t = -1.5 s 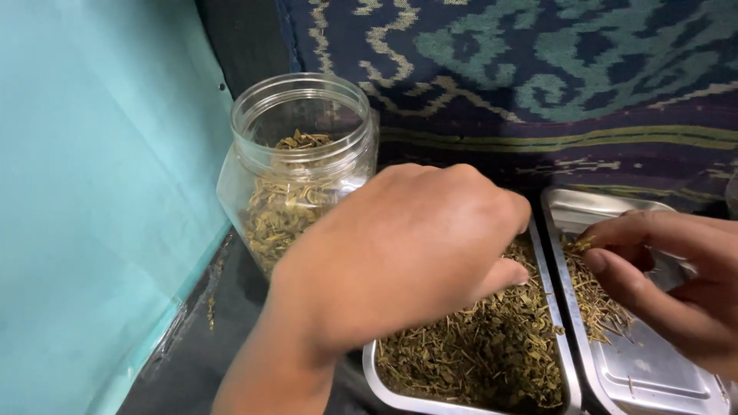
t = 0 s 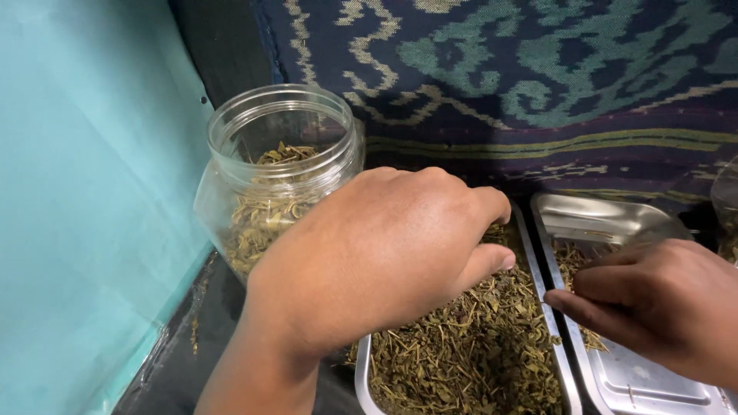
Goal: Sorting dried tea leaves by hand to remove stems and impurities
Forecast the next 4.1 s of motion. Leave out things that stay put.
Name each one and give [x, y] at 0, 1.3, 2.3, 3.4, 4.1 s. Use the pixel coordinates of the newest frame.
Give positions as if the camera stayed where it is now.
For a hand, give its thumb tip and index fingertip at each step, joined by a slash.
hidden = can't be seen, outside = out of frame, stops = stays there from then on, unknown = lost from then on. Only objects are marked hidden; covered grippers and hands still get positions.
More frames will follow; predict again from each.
left hand: [507, 262]/[456, 253] [502, 269]/[469, 233] [522, 257]/[473, 243] [519, 195]/[472, 223] [540, 269]/[492, 250]
right hand: [553, 303]/[626, 319] [527, 309]/[580, 323] [516, 315]/[564, 322] [515, 319]/[569, 328] [550, 253]/[559, 269]

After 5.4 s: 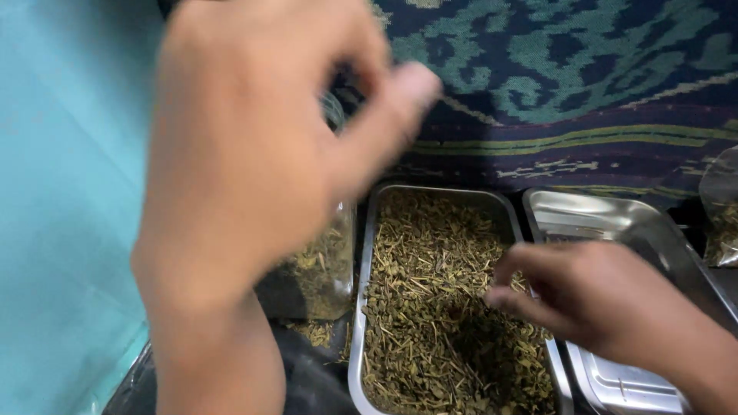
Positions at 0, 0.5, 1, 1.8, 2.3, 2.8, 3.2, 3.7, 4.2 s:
left hand: [386, 109]/[339, 109] [474, 254]/[456, 195] [480, 253]/[452, 203] [486, 253]/[478, 229] [473, 232]/[457, 221] [472, 229]/[449, 216] [468, 237]/[446, 222] [466, 245]/[445, 226] [470, 261]/[450, 261]
right hand: [495, 305]/[499, 292] [458, 333]/[473, 319] [458, 329]/[474, 316] [451, 330]/[468, 315] [457, 326]/[470, 316] [458, 322]/[469, 315] [458, 316]/[465, 309] [449, 325]/[468, 311] [447, 326]/[472, 315]

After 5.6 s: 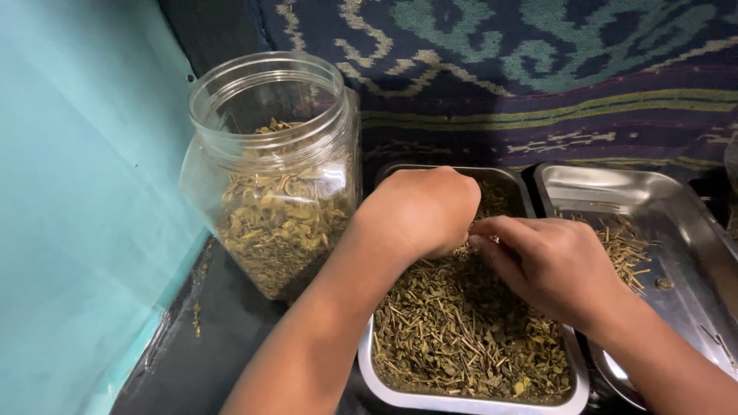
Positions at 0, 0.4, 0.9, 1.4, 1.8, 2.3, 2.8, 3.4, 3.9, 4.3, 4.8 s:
left hand: [462, 234]/[455, 215] [490, 236]/[468, 214] [486, 226]/[471, 229] [534, 167]/[464, 207] [465, 127]/[394, 165] [525, 177]/[436, 198] [544, 238]/[501, 241] [561, 270]/[535, 247] [507, 194]/[467, 213] [473, 155]/[434, 169] [472, 153]/[412, 164]
right hand: [479, 243]/[480, 234] [499, 235]/[492, 226] [514, 251]/[501, 237] [472, 275]/[468, 249] [466, 283]/[464, 265] [461, 282]/[467, 273] [539, 247]/[543, 260] [569, 236]/[567, 282] [492, 277]/[515, 278] [473, 288]/[495, 280] [479, 287]/[494, 283]

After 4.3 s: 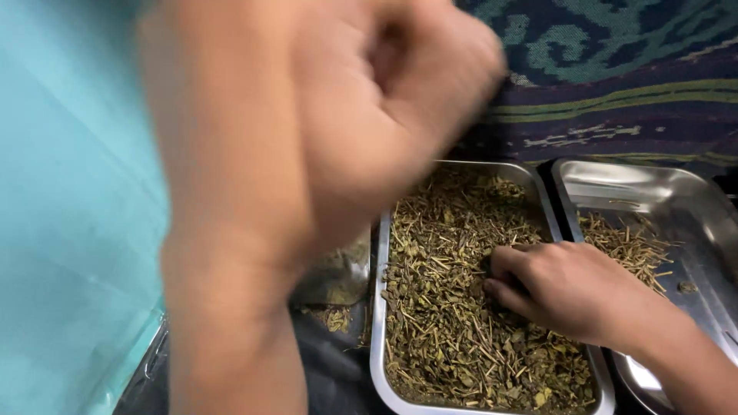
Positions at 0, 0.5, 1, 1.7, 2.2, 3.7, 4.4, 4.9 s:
left hand: [515, 158]/[465, 172] [515, 156]/[443, 168] [557, 181]/[457, 191] [560, 223]/[517, 203] [457, 190]/[455, 204] [473, 243]/[458, 251] [483, 270]/[475, 229] [481, 218]/[480, 224]
right hand: [488, 291]/[511, 283] [495, 290]/[510, 286] [492, 293]/[501, 282] [494, 293]/[480, 262] [487, 292]/[488, 270] [488, 291]/[472, 249] [496, 256]/[504, 249] [513, 244]/[506, 227]

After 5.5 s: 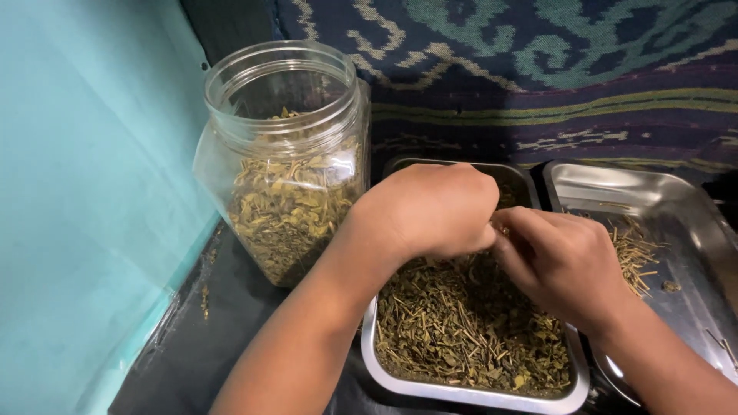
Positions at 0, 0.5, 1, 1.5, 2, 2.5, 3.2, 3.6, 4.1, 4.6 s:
left hand: [473, 227]/[458, 233] [478, 218]/[472, 209] [482, 204]/[479, 221] [500, 229]/[484, 227] [483, 231]/[465, 213] [453, 205]/[457, 213] [472, 225]/[464, 232] [483, 239]/[471, 233] [466, 233]/[465, 234] [473, 230]/[464, 232]
right hand: [495, 236]/[496, 227] [491, 241]/[495, 235] [501, 239]/[502, 229] [487, 259]/[513, 260] [489, 234]/[488, 223] [494, 237]/[501, 239] [501, 236]/[499, 230] [498, 239]/[500, 232] [486, 250]/[496, 250] [484, 247]/[498, 250]

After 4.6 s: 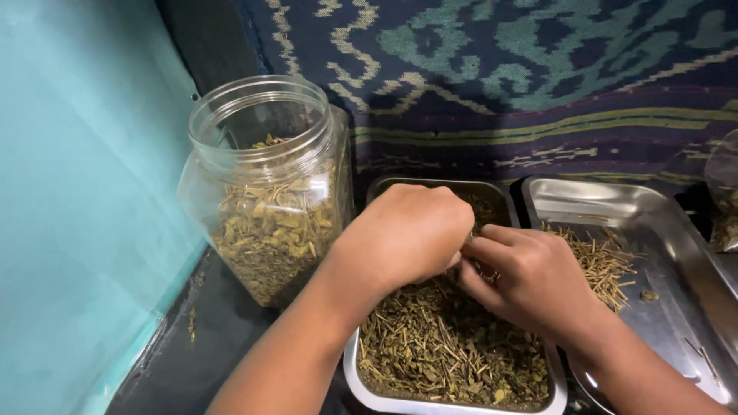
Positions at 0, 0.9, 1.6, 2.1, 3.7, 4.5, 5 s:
left hand: [449, 246]/[441, 248] [449, 241]/[442, 242] [445, 238]/[427, 243] [446, 239]/[433, 238] [481, 233]/[467, 228] [475, 225]/[467, 198] [472, 222]/[463, 205]
right hand: [460, 262]/[473, 264] [465, 255]/[469, 253] [470, 255]/[487, 267] [464, 256]/[497, 276] [531, 241]/[564, 264] [724, 214]/[719, 194] [511, 272]/[505, 246]

